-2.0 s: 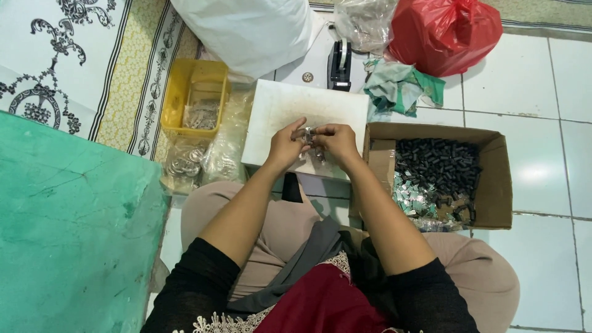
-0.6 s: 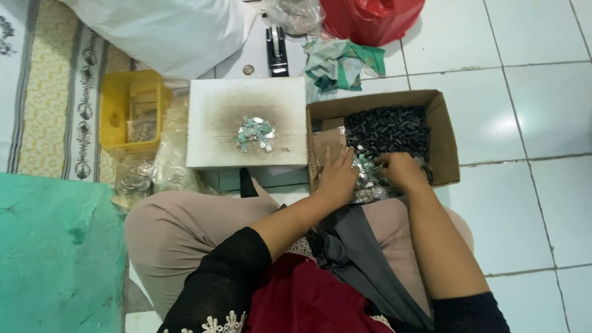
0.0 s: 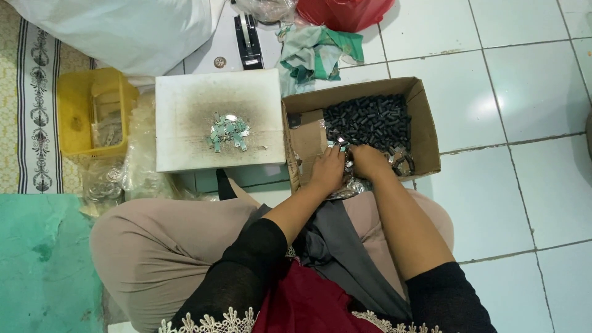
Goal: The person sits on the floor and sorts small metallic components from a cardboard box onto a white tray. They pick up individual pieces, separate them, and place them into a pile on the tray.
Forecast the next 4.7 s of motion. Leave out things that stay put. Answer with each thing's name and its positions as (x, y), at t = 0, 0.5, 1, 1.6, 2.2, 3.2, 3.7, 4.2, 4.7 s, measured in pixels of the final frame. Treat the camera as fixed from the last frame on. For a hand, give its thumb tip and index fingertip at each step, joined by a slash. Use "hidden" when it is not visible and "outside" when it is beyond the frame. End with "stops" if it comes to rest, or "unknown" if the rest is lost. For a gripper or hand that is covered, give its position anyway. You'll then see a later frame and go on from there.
handful of small metal pieces: (348, 161) (347, 163) (347, 165) (344, 165) (346, 160) (349, 156) (347, 153) (280, 125) (211, 120)
left hand: (341, 173)/(342, 159) (341, 175)/(343, 159) (342, 175)/(345, 160) (341, 170)/(343, 163) (342, 162)/(344, 150) (347, 157)/(344, 141) (345, 156)/(340, 140) (280, 129)/(276, 109) (207, 121)/(203, 103)
right hand: (358, 164)/(351, 154) (358, 165)/(355, 160) (357, 177)/(350, 162) (352, 176)/(350, 170) (352, 163)/(352, 161) (353, 152)/(356, 145) (350, 150)/(353, 141) (284, 121)/(290, 106) (214, 114)/(208, 106)

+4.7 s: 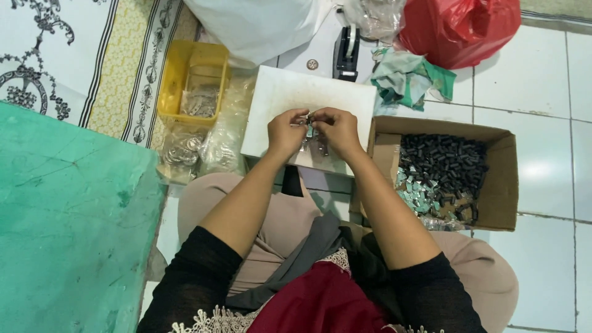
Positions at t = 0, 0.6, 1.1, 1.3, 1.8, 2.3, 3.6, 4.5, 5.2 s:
handful of small metal pieces: hidden hidden hidden hidden (413, 199) (410, 202) (420, 197) (386, 171) (306, 124)
left hand: (304, 127)/(306, 109) (300, 129)/(307, 118) (351, 156)/(364, 146) (395, 195)/(406, 189) (402, 199)/(404, 195) (397, 201)/(403, 194) (415, 193)/(416, 188) (384, 169)/(383, 157) (301, 126)/(302, 116)
right hand: (315, 123)/(312, 115) (327, 135)/(321, 125) (436, 197)/(430, 186) (437, 210)/(432, 201) (422, 209)/(416, 201) (420, 210)/(411, 198) (427, 201)/(427, 191) (390, 173)/(392, 163) (314, 130)/(311, 116)

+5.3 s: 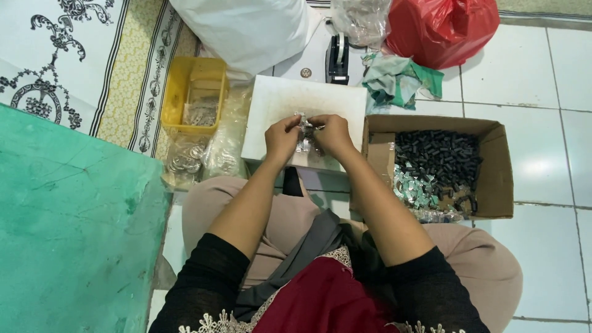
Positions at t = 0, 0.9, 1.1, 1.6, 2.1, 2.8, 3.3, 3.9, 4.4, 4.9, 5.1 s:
handful of small metal pieces: hidden hidden (411, 200) (404, 196) (405, 198) (411, 195) (409, 185) (309, 140) (302, 124) hidden hidden
left hand: (297, 128)/(299, 117) (407, 202)/(414, 198) (399, 201)/(403, 195) (397, 200)/(398, 199) (400, 207)/(398, 201) (409, 189)/(407, 184) (405, 174)/(400, 171) (300, 137)/(298, 137) (299, 123)/(301, 119) (285, 128)/(294, 115) (327, 155)/(340, 147)
right hand: (317, 133)/(310, 121) (416, 204)/(411, 198) (421, 204)/(413, 196) (414, 198)/(408, 193) (413, 206)/(409, 199) (418, 199)/(416, 189) (416, 184)/(409, 176) (316, 138)/(318, 131) (304, 122)/(303, 113) (350, 139)/(349, 131) (403, 177)/(398, 169)

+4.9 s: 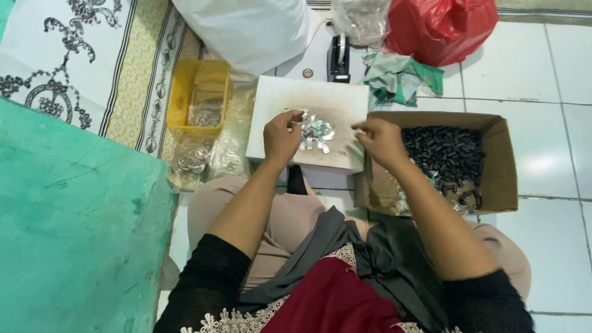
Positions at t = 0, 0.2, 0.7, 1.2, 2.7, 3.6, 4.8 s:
handful of small metal pieces: hidden hidden hidden (418, 192) (427, 184) (311, 124) hidden
left hand: (293, 126)/(302, 113) (336, 150)/(349, 143) (412, 188)/(418, 189) (405, 197)/(410, 188) (427, 184)/(419, 175) (309, 125)/(305, 119) (303, 121)/(307, 113)
right hand: (358, 135)/(357, 127) (411, 171)/(406, 164) (437, 197)/(424, 189) (430, 198)/(421, 187) (430, 184)/(431, 180) (314, 124)/(314, 121) (374, 134)/(370, 124)

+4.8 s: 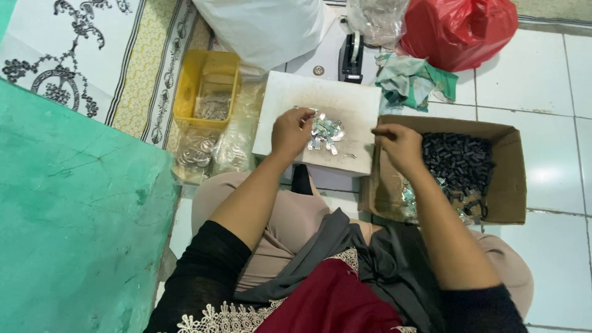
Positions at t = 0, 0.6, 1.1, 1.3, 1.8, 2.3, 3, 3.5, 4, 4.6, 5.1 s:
handful of small metal pieces: hidden hidden (416, 201) (415, 200) (420, 203) (428, 194) (425, 178) (325, 123) (317, 118) hidden hidden
left hand: (309, 121)/(314, 113) (413, 203)/(417, 200) (411, 207)/(410, 202) (409, 206)/(408, 206) (420, 206)/(422, 204) (425, 192)/(422, 186) (419, 173)/(415, 168) (322, 121)/(320, 115) (307, 116)/(309, 107) (220, 137)/(213, 125) (223, 147)/(225, 134)
right hand: (381, 138)/(377, 128) (434, 207)/(427, 198) (421, 203)/(419, 202) (422, 206)/(417, 204) (421, 209)/(420, 204) (432, 196)/(433, 189) (428, 177)/(430, 173) (325, 124)/(329, 120) (329, 111)/(326, 103) (247, 129)/(242, 122) (242, 126)/(240, 118)

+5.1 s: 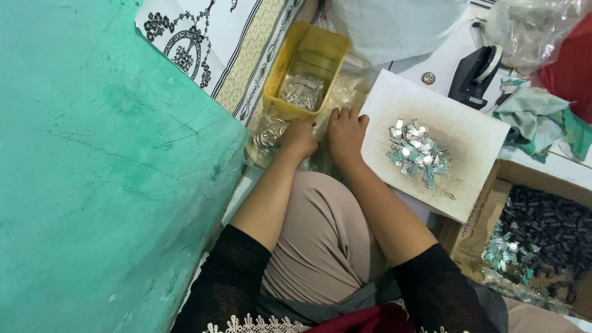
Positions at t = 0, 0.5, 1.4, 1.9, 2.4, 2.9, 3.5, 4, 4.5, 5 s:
small clear plastic bag: (321, 130) (325, 131) (455, 150) (474, 145) (442, 165) (448, 160) (438, 156) (419, 160) (398, 165) (392, 149)
left hand: (311, 140)/(315, 126) (317, 135)/(317, 122) (476, 148)/(447, 148) (471, 190)/(464, 177) (428, 152)/(432, 135) (439, 172)/(443, 155) (432, 170)/(447, 140) (407, 147)/(415, 157) (396, 154)/(406, 164) (382, 143)/(393, 146)
right hand: (336, 122)/(336, 113) (333, 119)/(334, 122) (444, 160)/(457, 142) (473, 181)/(502, 158) (454, 187)/(458, 145) (454, 151)/(501, 118) (435, 166)/(462, 127) (417, 164)/(434, 147) (403, 175)/(394, 173) (442, 158)/(447, 146)

